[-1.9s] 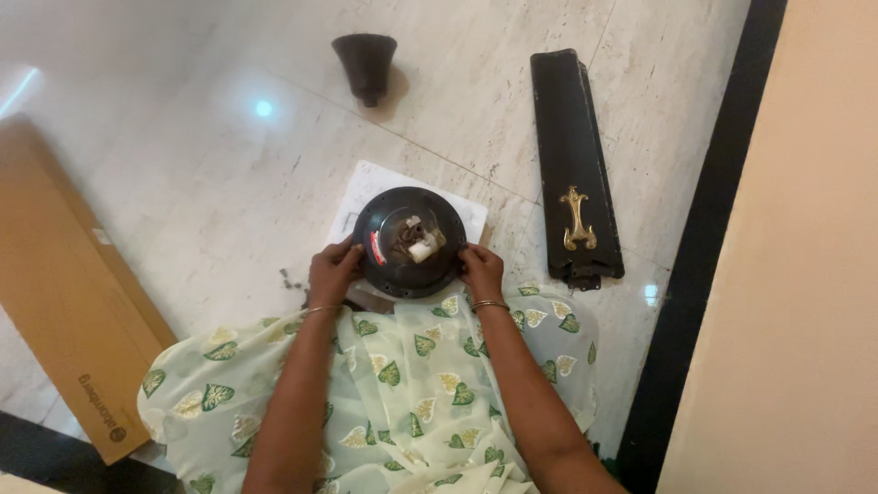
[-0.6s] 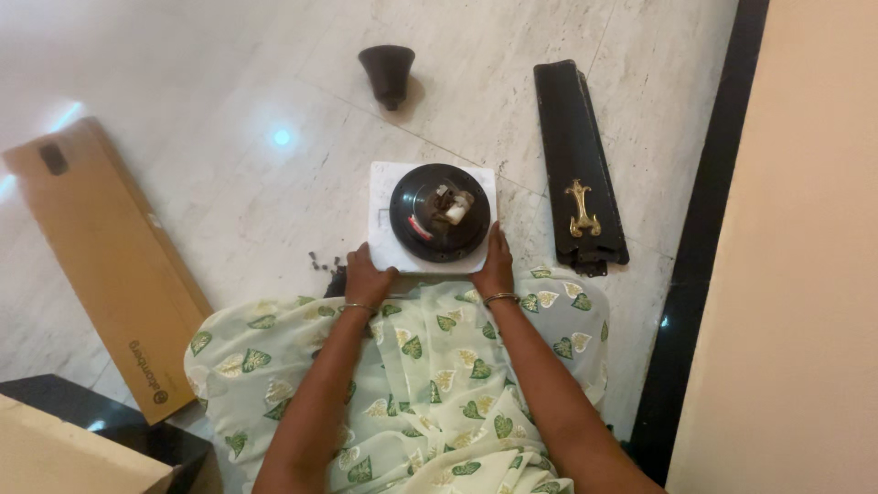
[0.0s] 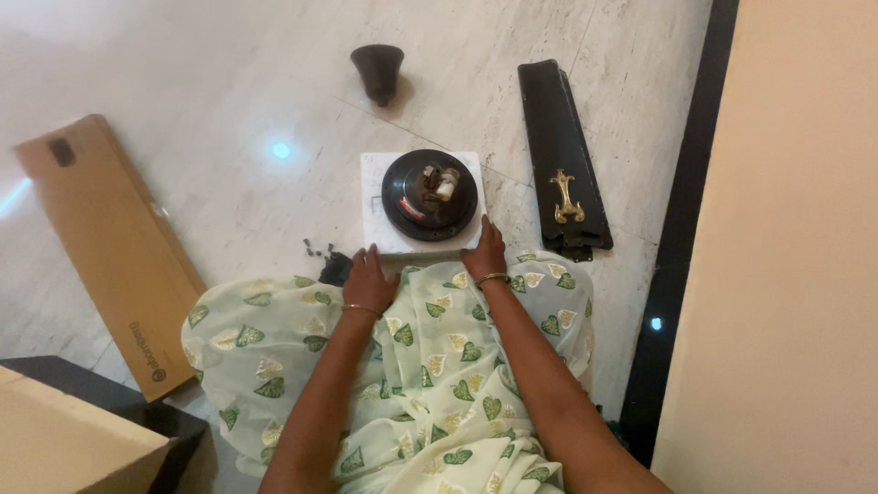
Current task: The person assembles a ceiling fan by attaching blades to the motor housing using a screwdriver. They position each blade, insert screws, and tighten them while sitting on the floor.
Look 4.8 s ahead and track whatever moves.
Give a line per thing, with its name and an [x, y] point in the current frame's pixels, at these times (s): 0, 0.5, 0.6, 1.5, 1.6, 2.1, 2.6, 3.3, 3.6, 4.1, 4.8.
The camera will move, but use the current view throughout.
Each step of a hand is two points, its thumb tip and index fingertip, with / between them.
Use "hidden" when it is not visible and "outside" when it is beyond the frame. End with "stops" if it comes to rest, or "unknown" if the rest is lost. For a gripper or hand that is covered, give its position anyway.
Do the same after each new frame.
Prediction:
small dark cloth: [335, 269] [335, 269] [335, 269] [335, 269] [335, 269] [346, 274] [445, 252] [415, 225] [401, 223] [374, 222] [397, 184]
left hand: [398, 274]/[371, 246] [411, 321]/[404, 324] [421, 330]/[414, 330] [403, 304]/[394, 288] [395, 299]/[385, 282] [401, 302]/[381, 282] [407, 269]/[413, 261] [407, 268]/[385, 238] [405, 268]/[380, 236] [386, 254]/[382, 234] [387, 247]/[380, 234]
right hand: [462, 251]/[484, 215] [424, 314]/[425, 311] [425, 317]/[427, 314] [416, 305]/[419, 300] [415, 306]/[418, 301] [415, 302]/[415, 283] [444, 262]/[456, 234] [419, 246]/[422, 220] [407, 256]/[404, 223] [387, 235]/[382, 210] [392, 179]/[387, 179]

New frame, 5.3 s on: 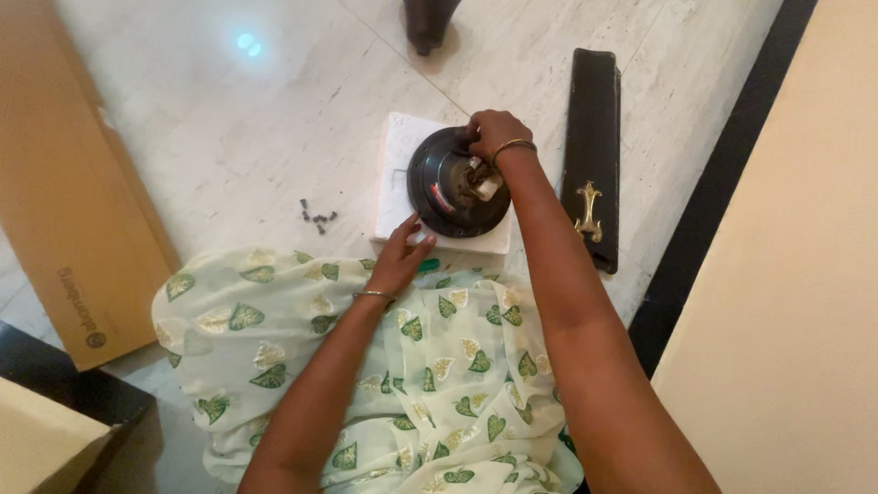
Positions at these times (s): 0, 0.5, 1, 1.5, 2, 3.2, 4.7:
small dark cloth: [466, 136] [492, 151] [506, 185] [498, 210] [472, 227] [433, 227] hidden
left hand: [432, 240]/[415, 214] [429, 251]/[414, 213] [429, 262]/[413, 214] [432, 261]/[412, 214] [434, 262]/[412, 214] [432, 261]/[412, 216] [404, 221]/[390, 206]
right hand: [475, 148]/[473, 136] [498, 166]/[497, 155] [501, 193]/[505, 182] [499, 217]/[504, 203] [475, 243]/[476, 228] [443, 249]/[440, 224] [402, 208]/[406, 195]

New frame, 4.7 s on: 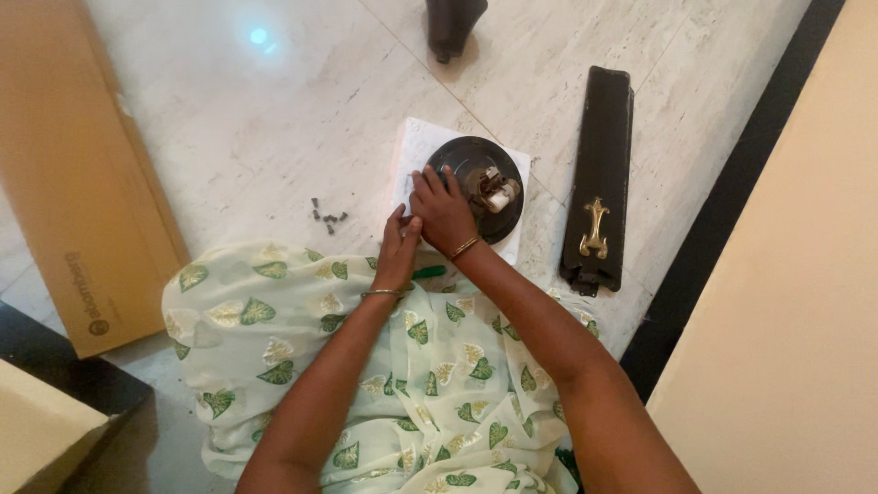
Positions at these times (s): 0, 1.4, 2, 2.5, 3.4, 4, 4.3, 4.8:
small dark cloth: hidden [482, 138] [521, 180] [518, 210] [513, 223] [490, 241] [481, 247] [468, 250]
left hand: [416, 222]/[401, 206] [435, 237]/[417, 213] [431, 242]/[417, 214] [432, 242]/[414, 213] [432, 238]/[416, 212] stops
right hand: [414, 208]/[419, 195] [491, 139]/[481, 135] [525, 185]/[517, 175] [520, 221]/[522, 200] [503, 234]/[524, 220] [480, 247]/[503, 231] [472, 256]/[494, 233] [470, 255]/[478, 236]

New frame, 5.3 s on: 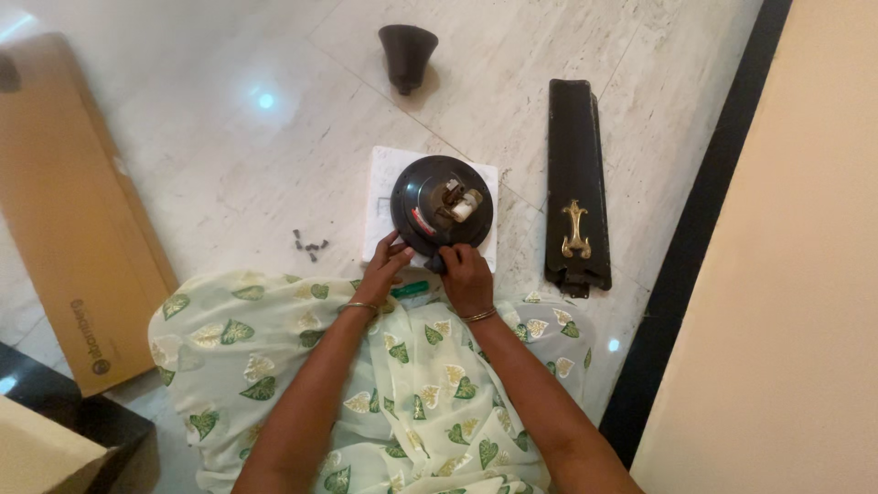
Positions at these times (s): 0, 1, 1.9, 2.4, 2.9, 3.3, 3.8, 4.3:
small dark cloth: [436, 262] [413, 256] [398, 255] [400, 254] [378, 230] [381, 233] [379, 209] hidden
left hand: [408, 250]/[396, 231] [358, 215]/[345, 202] [359, 224]/[330, 207] [321, 218]/[302, 204] [365, 226]/[349, 207] [365, 226]/[357, 211] [373, 235]/[369, 224] [377, 239]/[376, 230]
right hand: [446, 266]/[443, 248] [424, 264]/[410, 243] [411, 266]/[398, 244] [412, 268]/[402, 245] [382, 236]/[384, 213] [386, 243]/[387, 223] [384, 216]/[390, 205] [403, 181]/[406, 178]

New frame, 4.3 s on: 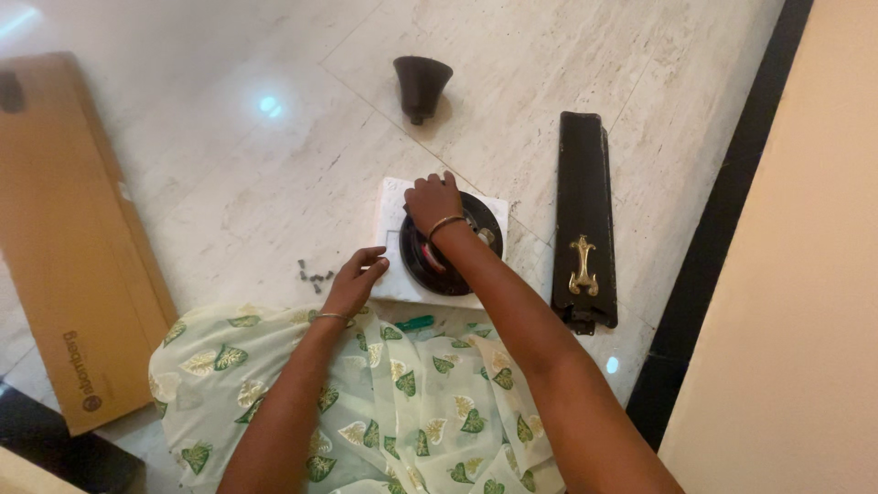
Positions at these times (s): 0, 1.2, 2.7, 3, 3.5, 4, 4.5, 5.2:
small dark cloth: hidden [471, 199] [501, 244] [499, 249] [501, 256] [496, 265] [484, 276] [463, 291]
left hand: [384, 263]/[383, 253] [387, 267]/[387, 256] [390, 274]/[388, 261] [392, 267]/[393, 254] [409, 277]/[401, 252] stops
right hand: [411, 204]/[414, 201] [486, 201]/[464, 186] [500, 259]/[501, 235] [500, 260]/[502, 238] [493, 268]/[500, 245] [490, 269]/[501, 252] [477, 281]/[488, 265] [450, 295]/[468, 275]

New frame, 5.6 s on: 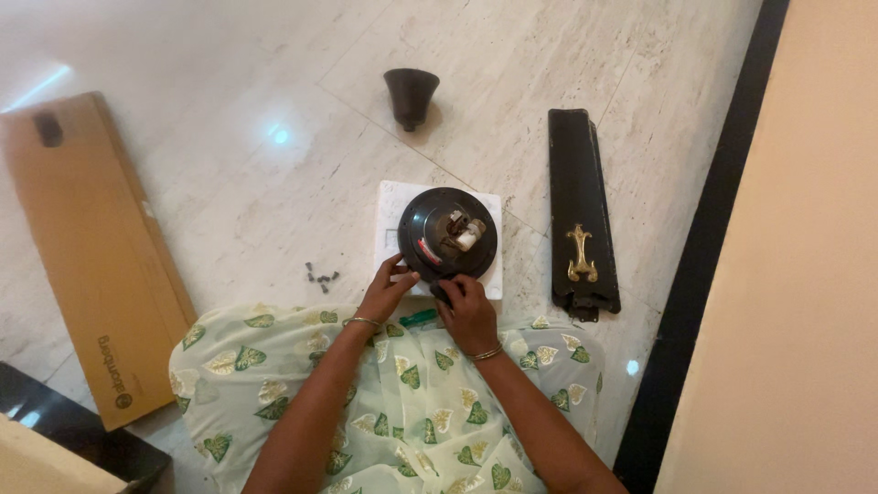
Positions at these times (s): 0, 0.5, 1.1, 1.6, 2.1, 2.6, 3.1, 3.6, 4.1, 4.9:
small dark cloth: [442, 291] [421, 288] [415, 266] hidden hidden hidden hidden [440, 208] [431, 215] [410, 257]
left hand: [415, 277]/[401, 255] [414, 276]/[403, 257] [408, 275]/[403, 263] [394, 265]/[388, 253] [389, 261]/[380, 249] [392, 260]/[387, 249] [400, 266]/[396, 256] stops
right hand: [438, 303]/[444, 282] [430, 301]/[424, 281] [412, 288]/[412, 273] [397, 275]/[398, 264] [397, 274]/[394, 256] [395, 241]/[402, 236] [420, 205]/[420, 207] [443, 213]/[442, 202] [437, 220]/[435, 216] [418, 279]/[416, 265]

